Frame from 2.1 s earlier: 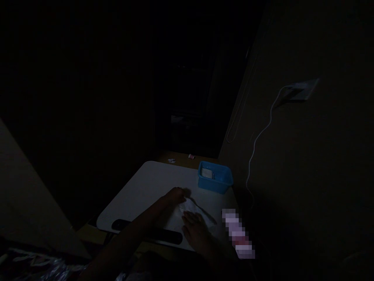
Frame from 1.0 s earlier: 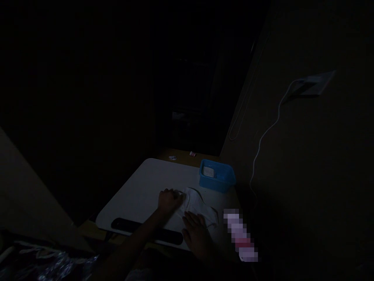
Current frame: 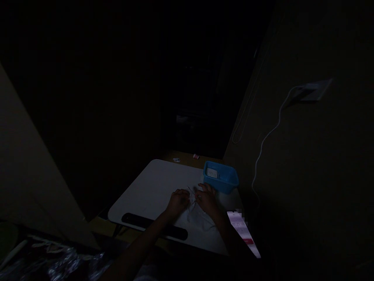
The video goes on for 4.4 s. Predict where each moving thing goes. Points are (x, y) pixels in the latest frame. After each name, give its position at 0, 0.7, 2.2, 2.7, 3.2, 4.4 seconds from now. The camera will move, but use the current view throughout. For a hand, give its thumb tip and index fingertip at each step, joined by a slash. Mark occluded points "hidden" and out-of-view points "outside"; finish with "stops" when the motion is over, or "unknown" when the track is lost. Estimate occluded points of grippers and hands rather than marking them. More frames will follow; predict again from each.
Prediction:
white plastic bag: (198, 211) (198, 210) (197, 207) (197, 208) (198, 210) (192, 202)
left hand: (187, 201)/(191, 200) (186, 199)/(188, 196) (191, 196)/(190, 189) (193, 192)/(192, 193) (197, 197)/(194, 198) (178, 197)/(178, 182)
right hand: (197, 195)/(195, 197) (202, 196)/(199, 198) (203, 195)/(200, 196) (203, 200)/(199, 200) (202, 194)/(200, 196) (202, 194)/(198, 190)

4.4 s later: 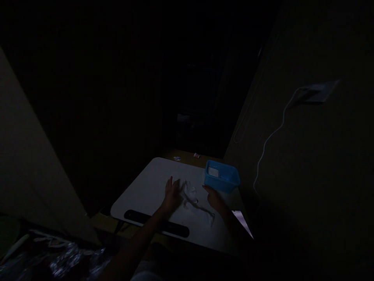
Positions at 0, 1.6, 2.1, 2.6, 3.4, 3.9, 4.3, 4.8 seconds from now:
white plastic bag: (193, 201) (198, 166) (186, 199) (188, 201) stops
left hand: (180, 195)/(180, 181) (187, 170)/(188, 170) (180, 198)/(183, 194) (186, 200)/(186, 194) (188, 188)/(189, 183) (194, 176)/(193, 171) (183, 202)/(190, 194) (179, 218)/(186, 213)
right hand: (204, 193)/(200, 189) (207, 157)/(205, 152) (191, 213)/(185, 209) (194, 231)/(191, 232) (197, 236)/(189, 226) (195, 237)/(187, 225) (198, 235)/(189, 225) (201, 234)/(196, 233)

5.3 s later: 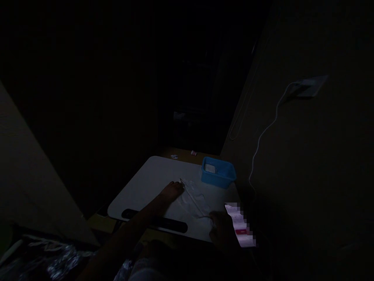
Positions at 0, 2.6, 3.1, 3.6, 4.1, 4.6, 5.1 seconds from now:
right hand: (214, 229)/(209, 216) (221, 218)/(217, 214) (224, 215)/(220, 210) unknown

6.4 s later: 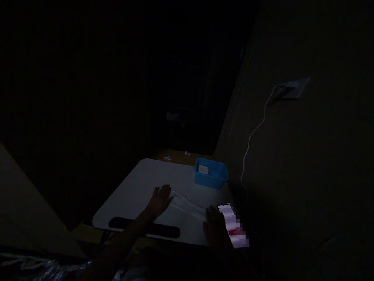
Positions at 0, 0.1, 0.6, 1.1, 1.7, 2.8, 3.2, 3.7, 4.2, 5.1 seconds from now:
white plastic bag: (186, 205) (186, 205) (185, 205) (183, 209) (176, 211) (171, 217) stops
left hand: (172, 198)/(173, 190) (167, 198)/(170, 191) (170, 204)/(172, 198) (171, 190)/(173, 188) (168, 187)/(170, 187) (168, 258)/(173, 245) (170, 257)/(173, 246) (169, 254)/(172, 247) (168, 253)/(170, 249) (168, 255)/(173, 247)
right hand: (205, 222)/(206, 210) (208, 221)/(207, 210) (203, 223)/(204, 213) (192, 235)/(194, 230) (186, 239)/(182, 236) (171, 211)/(167, 199) (166, 207)/(162, 196) (166, 189)/(167, 181) (164, 192)/(164, 184) (163, 188)/(163, 181)

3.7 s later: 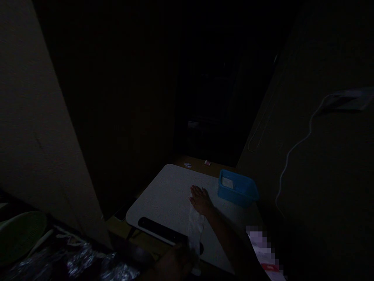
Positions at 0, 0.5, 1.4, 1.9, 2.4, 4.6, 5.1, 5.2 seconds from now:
white plastic bag: (196, 226) (196, 229) (196, 228) (194, 234) (196, 230) stops
right hand: (190, 198)/(190, 189) (188, 200)/(187, 191) (186, 196)/(186, 189) (184, 221)/(181, 207) (189, 194)/(190, 187) (184, 199)/(184, 189) (184, 201)/(184, 193) (185, 195)/(185, 188)

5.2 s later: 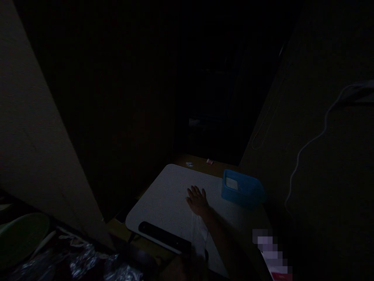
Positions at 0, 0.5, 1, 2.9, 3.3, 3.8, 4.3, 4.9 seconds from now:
white plastic bag: (199, 232) (199, 238) (200, 235) (201, 222) (201, 222) (202, 223) (201, 222) (203, 225)
right hand: (187, 198)/(187, 190) (185, 213)/(183, 202) (189, 198)/(190, 190) (214, 239)/(208, 228) (196, 244)/(198, 228) (197, 247)/(196, 235) (204, 249)/(200, 237) (209, 242)/(204, 230)

